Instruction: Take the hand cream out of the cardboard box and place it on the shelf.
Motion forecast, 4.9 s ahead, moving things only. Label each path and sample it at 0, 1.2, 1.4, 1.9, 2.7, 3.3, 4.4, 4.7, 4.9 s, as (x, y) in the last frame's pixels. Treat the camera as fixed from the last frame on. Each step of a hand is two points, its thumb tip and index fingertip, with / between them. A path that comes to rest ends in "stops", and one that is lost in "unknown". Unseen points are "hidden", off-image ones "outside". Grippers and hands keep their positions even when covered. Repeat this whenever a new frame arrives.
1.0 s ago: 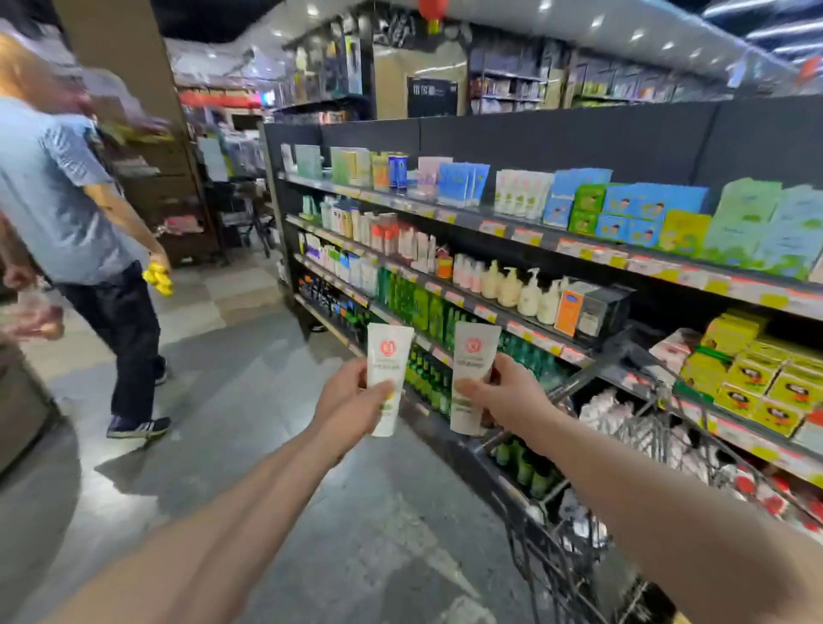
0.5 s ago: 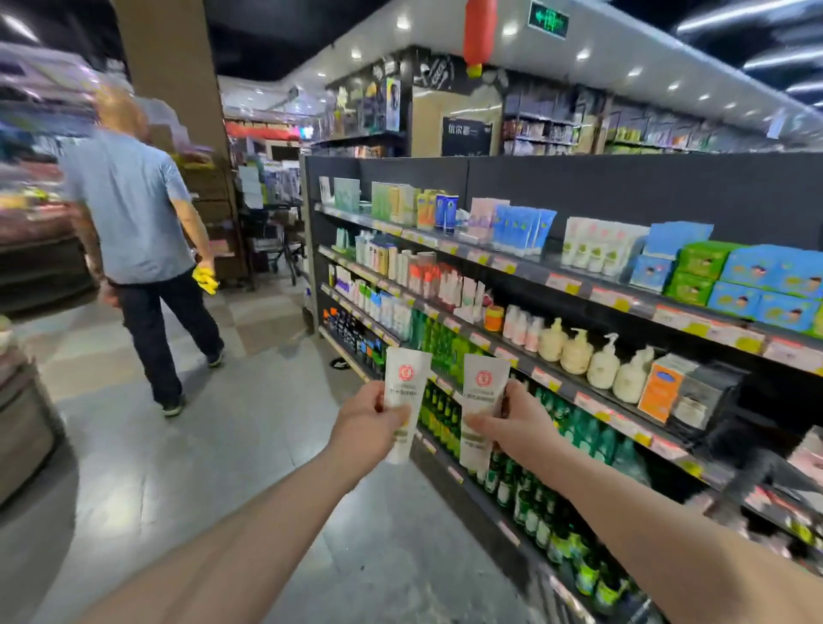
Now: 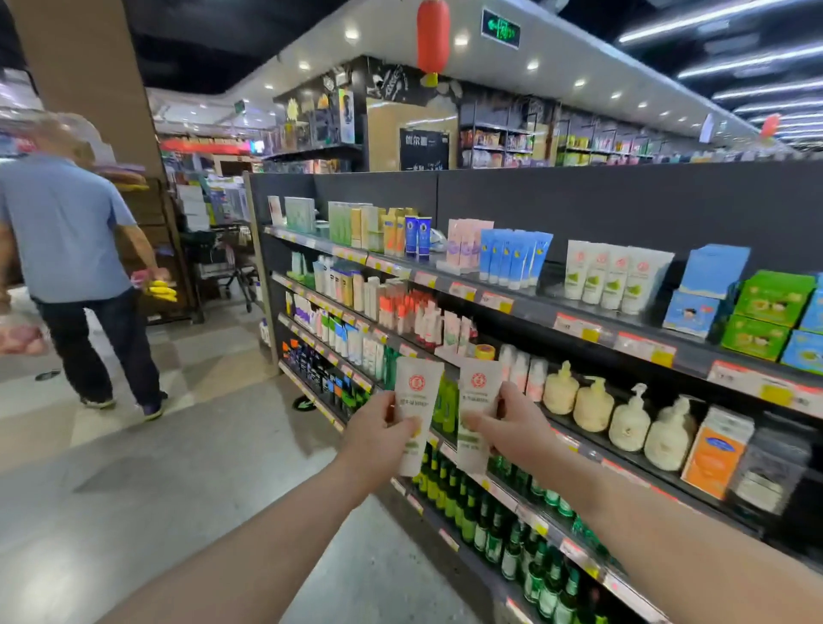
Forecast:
white hand cream tube with red logo: (413, 414) (491, 287) (513, 271) (526, 267) (531, 265) (533, 263) (556, 266) stops
white hand cream tube with red logo: (476, 414) (537, 283) (551, 262) (555, 243) (563, 264) (568, 270) hidden hidden hidden
left hand: (417, 417)/(417, 404) (494, 288)/(497, 276) (516, 272)/(517, 262) (528, 269)/(529, 258) (533, 266)/(535, 255) (535, 264)/(536, 253) (560, 269)/(560, 257) (560, 270)/(563, 260) (564, 276)/(563, 265)
right hand: (463, 410)/(473, 391) (531, 276)/(540, 260) (548, 254)/(553, 244) (553, 234)/(562, 225) (563, 247)/(564, 246) (571, 255)/(575, 250) (558, 253)/(569, 253) stops

